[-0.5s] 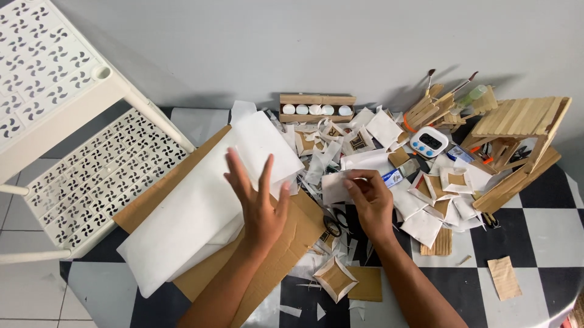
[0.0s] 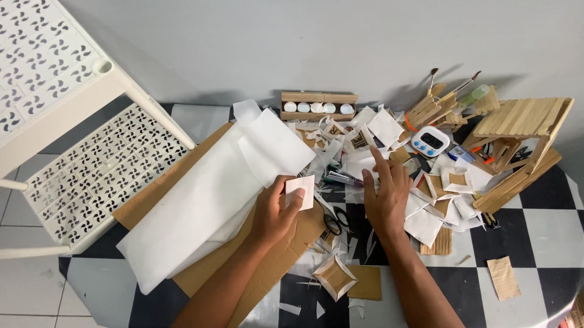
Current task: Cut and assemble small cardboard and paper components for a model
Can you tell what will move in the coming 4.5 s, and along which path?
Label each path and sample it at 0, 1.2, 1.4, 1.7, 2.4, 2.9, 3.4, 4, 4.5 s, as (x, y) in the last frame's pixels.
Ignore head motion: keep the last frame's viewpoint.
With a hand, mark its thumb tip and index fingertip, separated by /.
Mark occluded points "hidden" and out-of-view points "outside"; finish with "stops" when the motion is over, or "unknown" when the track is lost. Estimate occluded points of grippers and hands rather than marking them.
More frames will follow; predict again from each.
small cardboard square with white backing: (300, 192) hidden hidden hidden (321, 192) (316, 189) (313, 200) (322, 192) (323, 193)
white paper square: (360, 165) (321, 187) (320, 185) (318, 185) (322, 187) (314, 192) (313, 204) (318, 194) (319, 194)
left hand: (304, 193)/(301, 184) (308, 199)/(313, 197) (296, 191)/(316, 184) (311, 195)/(312, 195) (313, 197)/(312, 180) (312, 198)/(302, 160) (306, 203)/(300, 162) (312, 196)/(315, 191) (311, 196)/(313, 188)
right hand: (367, 170)/(374, 151) (335, 199)/(341, 192) (333, 197)/(338, 189) (331, 197)/(346, 167) (338, 192)/(341, 187) (335, 198)/(332, 200) (326, 200)/(341, 168) (334, 194)/(346, 168) (333, 195)/(338, 175)

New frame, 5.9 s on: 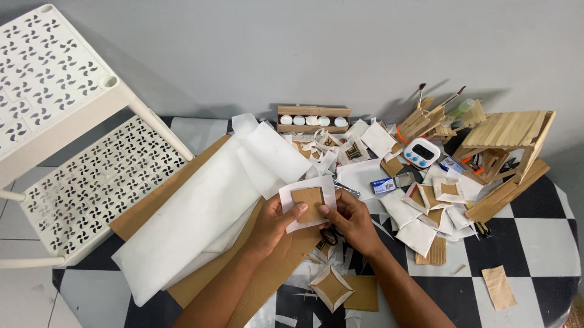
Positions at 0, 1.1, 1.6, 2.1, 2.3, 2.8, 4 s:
small cardboard square with white backing: (308, 204) (336, 191) (319, 200) (314, 200) (313, 204) stops
right hand: (322, 207)/(323, 209) (349, 192)/(351, 182) (324, 207)/(333, 201) (327, 203)/(338, 179) (325, 205)/(327, 194) (322, 209)/(324, 196) (323, 204)/(326, 195)

